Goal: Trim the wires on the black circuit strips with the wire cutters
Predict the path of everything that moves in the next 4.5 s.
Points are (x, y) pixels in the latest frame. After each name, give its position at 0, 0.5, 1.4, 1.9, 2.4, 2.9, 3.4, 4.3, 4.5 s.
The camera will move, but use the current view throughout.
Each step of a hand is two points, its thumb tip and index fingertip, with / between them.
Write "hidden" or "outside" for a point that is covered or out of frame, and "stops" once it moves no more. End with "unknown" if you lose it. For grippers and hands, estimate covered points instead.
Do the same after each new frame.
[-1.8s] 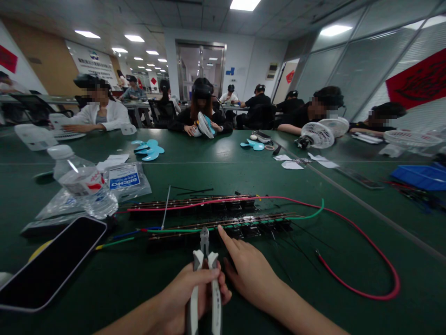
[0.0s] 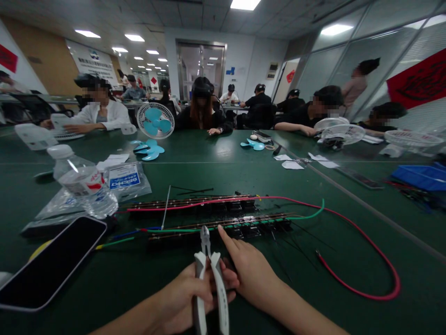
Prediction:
left hand: (214, 303)/(224, 267) (224, 286)/(228, 266) (212, 298)/(227, 265) (208, 301)/(226, 264) (216, 262)/(224, 264) (214, 255)/(223, 266) (215, 253)/(222, 265) stops
right hand: (230, 262)/(219, 226) (236, 271)/(220, 226) (235, 271)/(219, 226) (238, 274)/(219, 226) (229, 260)/(219, 225) stops

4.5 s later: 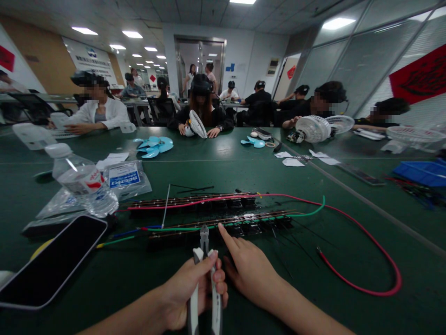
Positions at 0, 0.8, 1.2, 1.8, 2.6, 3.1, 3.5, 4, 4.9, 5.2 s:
white-handled wire cutters: (205, 263) (205, 261) (208, 263) (214, 272) (211, 268) stops
left hand: (216, 249)/(221, 264) (217, 258)/(222, 261) (217, 295)/(226, 262) (225, 306)/(236, 277) (221, 293)/(230, 268) (214, 308)/(229, 270) (215, 301)/(230, 267) (212, 312)/(231, 268) (212, 308)/(230, 263) (212, 309)/(230, 263)

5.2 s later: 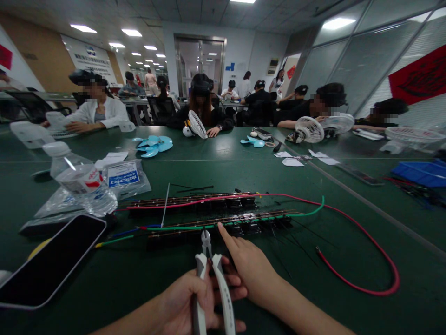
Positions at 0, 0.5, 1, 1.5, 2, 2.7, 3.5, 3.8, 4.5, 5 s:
left hand: (211, 309)/(229, 263) (211, 309)/(228, 261) (214, 303)/(230, 257) (221, 296)/(229, 264) (221, 297)/(230, 261) (226, 276)/(229, 267) (222, 275)/(227, 263) (220, 273)/(225, 263) (218, 266)/(222, 265) (217, 258)/(218, 266)

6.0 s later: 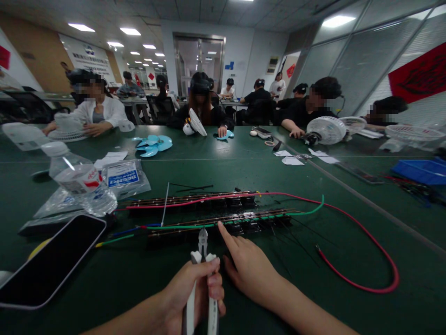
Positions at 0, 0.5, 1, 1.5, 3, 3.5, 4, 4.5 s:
white-handled wire cutters: (203, 265) (204, 265) (205, 267) (207, 267) (204, 264) (200, 258) (199, 253) (200, 252)
left hand: (219, 258)/(216, 267) (219, 264)/(219, 267) (217, 274)/(222, 268) (218, 272)/(226, 269) (217, 272)/(224, 261) (212, 253)/(217, 250) (207, 250)/(215, 246) (205, 256)/(211, 243)
right hand: (229, 258)/(220, 223) (229, 258)/(220, 222) (229, 258)/(220, 222) (229, 258)/(220, 222) (228, 254)/(218, 221) (224, 244)/(217, 220) (211, 302)/(208, 245) (222, 270)/(216, 240)

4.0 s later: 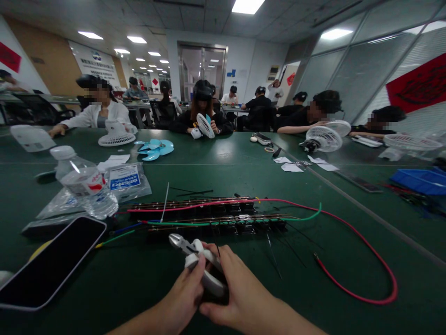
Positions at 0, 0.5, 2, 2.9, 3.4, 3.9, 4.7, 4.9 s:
white-handled wire cutters: (197, 258) (199, 257) (198, 257) (182, 288) (185, 284) (187, 281) (191, 272) (191, 272)
left hand: (205, 255)/(213, 251) (203, 260)/(209, 248) (206, 252)/(214, 252) (199, 279)/(191, 294) (200, 288)/(193, 272) (192, 292)/(198, 276) (193, 268)/(197, 259) (185, 269)/(191, 275)
right hand: (208, 307)/(206, 250) (219, 275)/(214, 245) (222, 241)/(216, 247) (207, 241)/(204, 252) (204, 260)/(204, 264) (213, 257)/(215, 263) (217, 255)/(223, 265) (218, 255)/(224, 266)

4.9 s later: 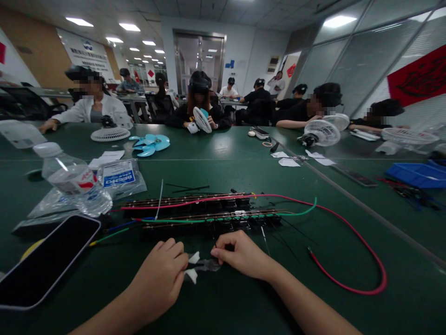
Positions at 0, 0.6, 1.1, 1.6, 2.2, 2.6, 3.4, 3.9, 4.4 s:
white-handled wire cutters: (185, 268) (185, 262) (185, 263) (186, 263) (186, 263) (185, 263) (184, 256) stops
left hand: (179, 266)/(186, 271) (184, 260)/(187, 254) (192, 264)/(187, 252) (192, 262)/(186, 254) (191, 262)/(186, 252) (179, 263)/(184, 265) (187, 253)/(187, 242) (191, 256)/(186, 243) (189, 255)/(185, 247)
right hand: (212, 251)/(218, 262) (213, 246)/(214, 257) (212, 246)/(214, 257) (217, 252)/(216, 256) (212, 249)/(218, 255) (213, 247)/(222, 255) (209, 237)/(216, 246) (208, 242)/(216, 249) (209, 242)/(216, 249)

